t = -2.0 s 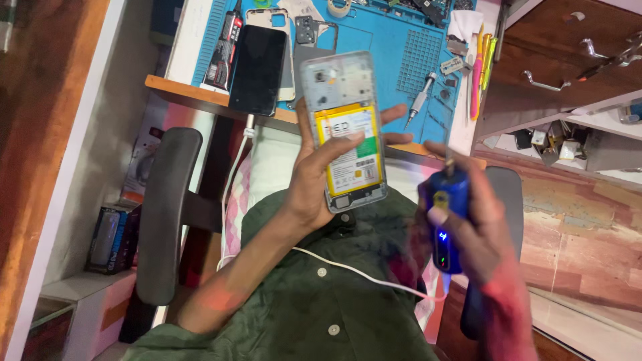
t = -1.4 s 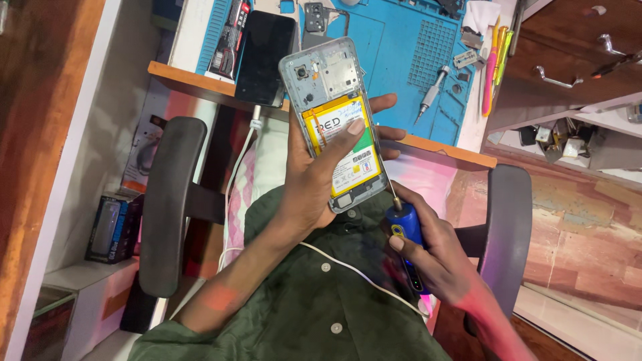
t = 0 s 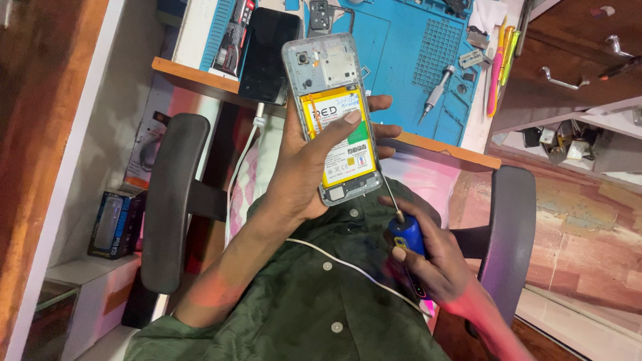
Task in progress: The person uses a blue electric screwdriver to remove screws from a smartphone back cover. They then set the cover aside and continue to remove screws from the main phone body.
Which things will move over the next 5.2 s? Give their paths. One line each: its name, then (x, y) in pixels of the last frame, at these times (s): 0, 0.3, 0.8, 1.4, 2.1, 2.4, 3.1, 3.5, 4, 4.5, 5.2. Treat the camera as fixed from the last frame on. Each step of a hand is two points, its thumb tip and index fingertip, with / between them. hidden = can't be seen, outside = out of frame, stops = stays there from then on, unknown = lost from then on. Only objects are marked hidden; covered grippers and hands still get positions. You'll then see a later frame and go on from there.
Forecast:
opened smartphone body with yellow battery: (332, 119) (338, 124) (340, 126) (350, 129) (369, 142) (372, 145) (382, 148) (373, 134) (367, 98) (401, 96) (452, 101)
blue electric screwdriver: (410, 253) (410, 250) (411, 249) (413, 231) (421, 211) (422, 216) (427, 221) (423, 245) (436, 253) (442, 227) (425, 236)
left hand: (354, 117)/(344, 79) (359, 123)/(350, 85) (359, 123)/(356, 85) (367, 128)/(362, 88) (386, 145)/(378, 96) (389, 148)/(382, 99) (399, 154)/(387, 97) (391, 134)/(378, 84) (383, 97)/(363, 68) (405, 92)/(381, 45) (440, 156)/(464, 166)
right hand: (394, 249)/(386, 200) (396, 248)/(386, 200) (397, 246)/(387, 199) (397, 225)/(391, 179) (407, 204)/(407, 159) (409, 207)/(410, 166) (414, 209)/(411, 173) (405, 238)/(397, 195) (426, 248)/(413, 199) (459, 191)/(429, 164) (439, 192)/(415, 191)

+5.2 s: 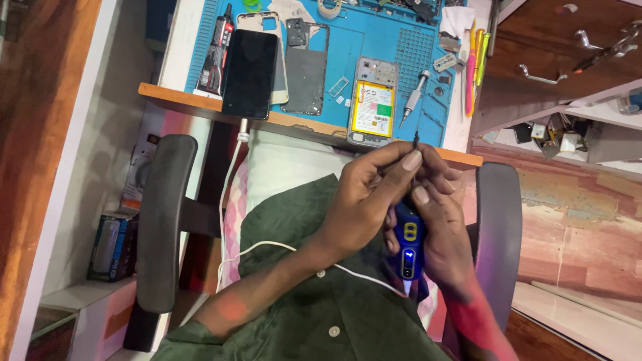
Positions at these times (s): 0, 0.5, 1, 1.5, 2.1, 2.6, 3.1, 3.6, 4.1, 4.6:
blue electric screwdriver: (409, 236) (382, 268) (399, 253) (437, 248) (482, 230) (471, 230) (465, 235) (450, 229) (429, 227) (424, 229)
dark gray phone back cover: (305, 70) (305, 70) (305, 70) (305, 70) (305, 70) (305, 70) (305, 70) (305, 70) (322, 79) (313, 65)
left hand: (409, 158)/(435, 165) (391, 162)/(404, 172) (401, 159)/(413, 181) (433, 70)/(444, 88) (566, 81)/(560, 85) (556, 105)/(564, 85) (541, 74)/(543, 72) (320, 71)/(311, 16) (319, 70)/(316, 21) unknown
right hand: (419, 192)/(397, 193) (394, 198)/(380, 173) (407, 205)/(384, 210) (464, 198)/(444, 213) (515, 185)/(486, 197) (495, 186)/(466, 199) (493, 188)/(466, 200) (470, 180)/(445, 192) (445, 179)/(421, 191) (439, 180)/(417, 191)

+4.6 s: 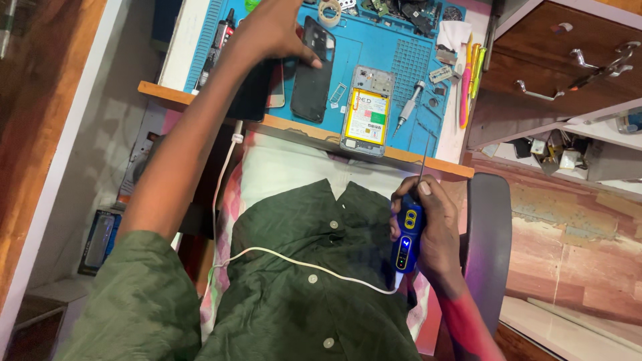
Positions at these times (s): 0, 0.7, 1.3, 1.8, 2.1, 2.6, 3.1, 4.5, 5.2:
blue electric screwdriver: (408, 232) (406, 232) (385, 243) (354, 255) (362, 246) (347, 260) (343, 265) (369, 248) (365, 249)
dark gray phone back cover: (309, 65) (295, 42) (289, 82) (256, 114) (260, 136) (278, 141) (284, 129) (281, 134) (271, 136)
right hand: (424, 184)/(403, 194) (422, 182)/(399, 195) (382, 227)/(375, 187) (341, 258)/(338, 207) (347, 245)/(344, 199) (332, 262)/(325, 223) (330, 265)/(326, 226) (354, 244)/(353, 204) (352, 243)/(350, 203)

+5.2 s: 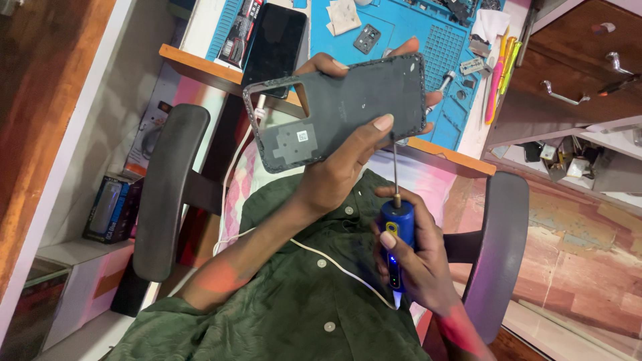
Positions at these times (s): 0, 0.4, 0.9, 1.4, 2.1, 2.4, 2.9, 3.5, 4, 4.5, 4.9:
blue electric screwdriver: (396, 241) (402, 238) (399, 240) (411, 226) (391, 237) (389, 237) (388, 235) (385, 233) (393, 232) (402, 234) (398, 239)
dark gray phone back cover: (336, 112) (338, 113) (332, 109) (321, 107) (313, 116) (310, 118) (318, 134) (319, 151) (312, 144) (303, 129) (304, 98)
left hand: (386, 119)/(357, 77) (385, 125)/(406, 80) (369, 131)/(400, 119) (346, 141)/(365, 136) (377, 135)/(380, 96) (373, 155)/(378, 137) (384, 143)/(387, 116) (391, 140)/(359, 109) (387, 144)/(385, 85) (376, 141)/(353, 99) (357, 136)/(365, 83)
right hand: (384, 234)/(384, 193) (388, 230)/(389, 190) (384, 231)/(385, 191) (401, 214)/(405, 179) (377, 230)/(373, 189) (375, 227)/(373, 189) (374, 225)/(378, 184) (373, 226)/(383, 183) (379, 222)/(383, 182) (383, 227)/(387, 184) (381, 236)/(383, 192)

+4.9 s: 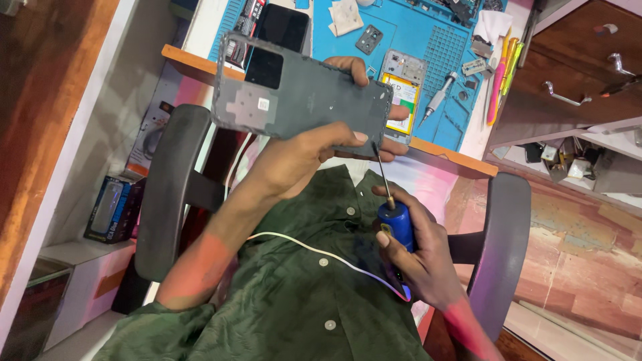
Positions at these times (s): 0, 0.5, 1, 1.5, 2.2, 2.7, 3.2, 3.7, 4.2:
blue electric screwdriver: (397, 239) (396, 239) (401, 234) (379, 241) (378, 240) (381, 238) (383, 235) (391, 233) (395, 233)
dark gray phone back cover: (303, 97) (303, 91) (304, 90) (315, 90) (318, 90) (313, 88) (314, 85) (316, 93) (322, 95)
left hand: (356, 136)/(364, 82) (345, 132)/(369, 91) (334, 131)/(365, 92) (333, 93)/(357, 117) (332, 76)/(361, 105) (329, 76)/(358, 104) (329, 77)/(361, 100) (331, 82)/(364, 101) (332, 79)/(369, 102)
right hand: (380, 235)/(382, 191) (379, 234)/(379, 192) (384, 228)/(387, 187) (361, 244)/(359, 200) (362, 243)/(360, 199) (364, 237)/(364, 194) (366, 232)/(369, 191) (374, 230)/(375, 189) (379, 228)/(381, 187)

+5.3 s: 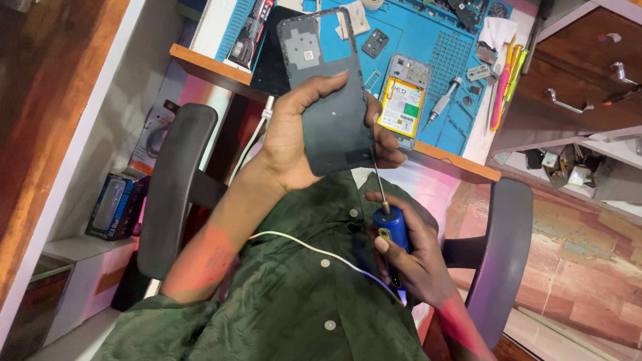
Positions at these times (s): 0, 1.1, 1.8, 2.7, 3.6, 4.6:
blue electric screwdriver: (392, 241) (404, 232) (407, 236) (399, 232) (402, 233) (419, 220)
dark gray phone back cover: (326, 92) (348, 120) (347, 135) (349, 127) (361, 125) (368, 178)
left hand: (334, 73)/(370, 117) (370, 119)/(393, 149) (367, 148)/(391, 152) (369, 134)/(385, 142) (379, 137)/(398, 142) (381, 172)/(393, 170)
right hand: (376, 240)/(371, 198) (388, 227)/(396, 185) (392, 237)/(399, 193) (383, 230)/(388, 188) (387, 229)/(391, 189) (411, 210)/(425, 179)

